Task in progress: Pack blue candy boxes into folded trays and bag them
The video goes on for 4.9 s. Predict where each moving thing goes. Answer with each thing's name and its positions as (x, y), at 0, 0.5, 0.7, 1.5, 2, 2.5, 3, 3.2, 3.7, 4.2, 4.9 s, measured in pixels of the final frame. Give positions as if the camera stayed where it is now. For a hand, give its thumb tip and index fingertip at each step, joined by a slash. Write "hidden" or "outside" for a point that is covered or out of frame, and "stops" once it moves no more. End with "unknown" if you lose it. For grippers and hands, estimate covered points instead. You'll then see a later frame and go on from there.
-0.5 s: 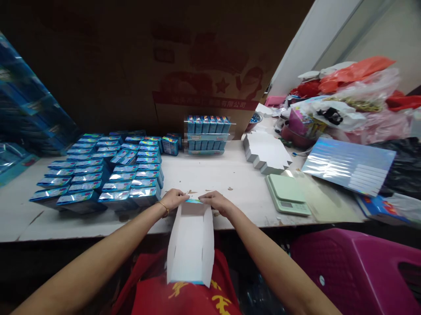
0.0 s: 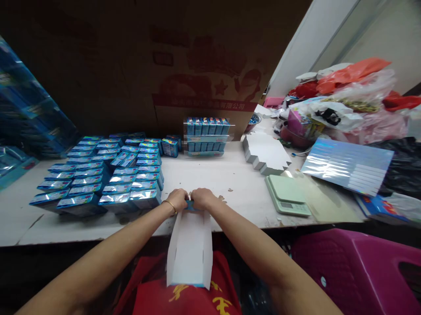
folded blue and white cardboard tray: (190, 245) (200, 208) (199, 201) (199, 203) (202, 221) (202, 217) (196, 218) (198, 220) (197, 212) (189, 208) (189, 208)
left hand: (187, 205)/(189, 203) (189, 245)/(195, 226) (190, 225)/(195, 211) (185, 218)/(188, 219) (195, 203)/(195, 200) (191, 208)/(199, 198) (186, 205)/(186, 204) (188, 205)/(190, 206) (190, 203)/(192, 197) (158, 218)/(157, 204) (135, 220)/(130, 208)
right hand: (197, 206)/(193, 203) (219, 198)/(219, 196) (225, 201)/(225, 201) (207, 197)/(206, 192) (208, 205)/(203, 197) (213, 204)/(208, 197) (212, 207)/(209, 207) (208, 206)/(205, 208) (209, 209)/(219, 196) (164, 201)/(175, 172) (147, 208)/(151, 179)

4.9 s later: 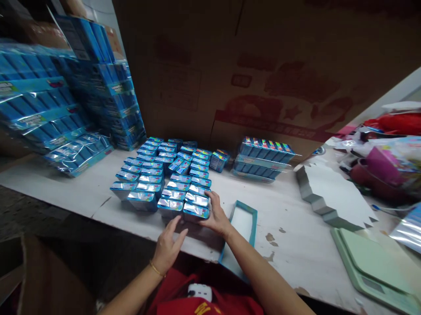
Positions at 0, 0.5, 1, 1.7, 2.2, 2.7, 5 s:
folded blue and white cardboard tray: (241, 234) (241, 234) (241, 234) (241, 234) (249, 253) (245, 249) (244, 239)
bunch of three blue candy boxes: (197, 204) (208, 219) (227, 225) (262, 220) (249, 218) (247, 209) (247, 209)
bunch of three blue candy boxes: (173, 199) (173, 199) (173, 199) (173, 199) (173, 199) (173, 199) (245, 250)
left hand: (185, 230)/(181, 216) (202, 247)/(187, 209) (233, 251)/(214, 207) (261, 244)/(253, 203) (244, 244)/(239, 215) (225, 241)/(224, 220) (228, 231)/(228, 214)
right hand: (197, 222)/(206, 193) (213, 239)/(212, 206) (249, 226)/(246, 205) (279, 219)/(279, 206) (245, 217)/(248, 197) (264, 213)/(261, 200) (244, 281)/(246, 237)

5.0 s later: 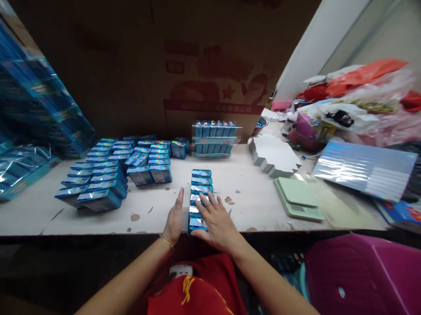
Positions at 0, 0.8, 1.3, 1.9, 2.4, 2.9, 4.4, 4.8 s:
clear plastic bag: hidden (345, 203) (343, 203) (322, 176) (208, 178) (199, 195) (190, 192) (191, 192)
left hand: (179, 201)/(183, 189) (191, 189)/(188, 194) (192, 191)/(191, 190) (187, 189)/(188, 186) (208, 195)/(213, 192) (192, 193)/(193, 192) (184, 206)/(182, 196) (188, 208)/(190, 200)
right hand: (192, 233)/(194, 201) (328, 207)/(336, 208) (333, 208)/(338, 212) (336, 179)/(333, 179) (211, 207)/(206, 206) (209, 210)/(203, 207) (198, 199)/(201, 203) (199, 203)/(202, 209)

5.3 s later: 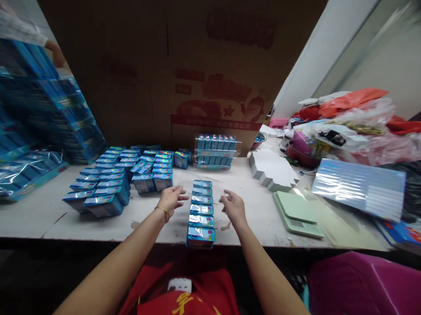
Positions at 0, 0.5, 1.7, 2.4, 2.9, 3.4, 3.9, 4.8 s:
clear plastic bag: (203, 186) (203, 124) (201, 184) (200, 181) (200, 183) (200, 190) (200, 194) (200, 197)
left hand: (185, 186)/(185, 185) (183, 154)/(188, 152) (184, 206)/(181, 190) (188, 189)/(189, 192) (187, 194)/(188, 198) (184, 202)/(182, 208) (182, 214)/(179, 219) (182, 222)/(177, 230)
right hand: (225, 196)/(224, 191) (226, 155)/(230, 152) (213, 208)/(211, 201) (213, 193)/(212, 197) (214, 199)/(211, 199) (213, 207)/(211, 210) (214, 217)/(213, 223) (214, 223)/(214, 229)

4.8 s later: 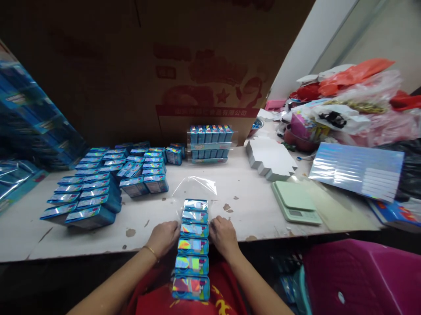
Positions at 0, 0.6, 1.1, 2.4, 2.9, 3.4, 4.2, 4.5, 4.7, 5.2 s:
folded blue and white cardboard tray: (193, 249) (194, 247) (193, 246) (195, 205) (191, 202) (206, 137) (213, 124) stops
bunch of three blue candy boxes: (195, 217) (196, 215) (193, 215) (196, 182) (199, 183) (224, 128) (225, 117) stops
bunch of three blue candy boxes: (192, 267) (192, 262) (193, 261) (195, 211) (183, 211) (191, 129) (200, 117) stops
clear plastic bag: (196, 198) (196, 216) (193, 233) (193, 201) (190, 199) (207, 130) (213, 118) stops
left hand: (179, 227)/(175, 234) (175, 242)/(172, 248) (172, 273)/(172, 280) (173, 237)/(182, 239) (169, 217)/(169, 215) (172, 112)/(173, 107) (180, 120)/(178, 119) (171, 158)/(170, 158) (172, 181)/(174, 182) (176, 264)/(175, 237)
right hand: (213, 224)/(214, 229) (215, 240)/(215, 248) (215, 266)/(214, 274) (215, 192)/(210, 195) (209, 173)/(213, 176) (241, 107)/(245, 113) (259, 164)/(266, 159) unknown

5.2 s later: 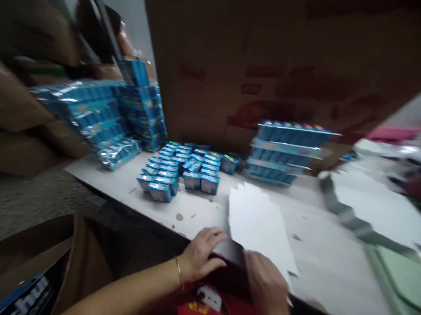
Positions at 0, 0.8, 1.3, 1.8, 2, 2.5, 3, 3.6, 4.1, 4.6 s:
white cardboard tray blank: (257, 229) (256, 234) (243, 237) (241, 232) (241, 228) (241, 223) (241, 222) (244, 218) (248, 218) (249, 215)
white cardboard tray blank: (262, 227) (317, 241) (326, 244) stops
left hand: (225, 267)/(229, 239) (230, 263)/(238, 238) (217, 251)/(225, 252) (215, 245)/(220, 248) (226, 240)/(224, 245) (222, 238)/(227, 237) (214, 226)/(217, 228) (232, 237)/(231, 238) (238, 240)/(233, 241) (241, 245)/(233, 250)
right hand: (242, 250)/(240, 251) (316, 271)/(311, 260) (271, 295)/(262, 266) (260, 267)/(252, 265) (254, 258)/(255, 265) (246, 250)/(246, 256) (252, 252)/(249, 258) (243, 244)/(242, 247) (235, 270)/(237, 240) (255, 264)/(249, 241)

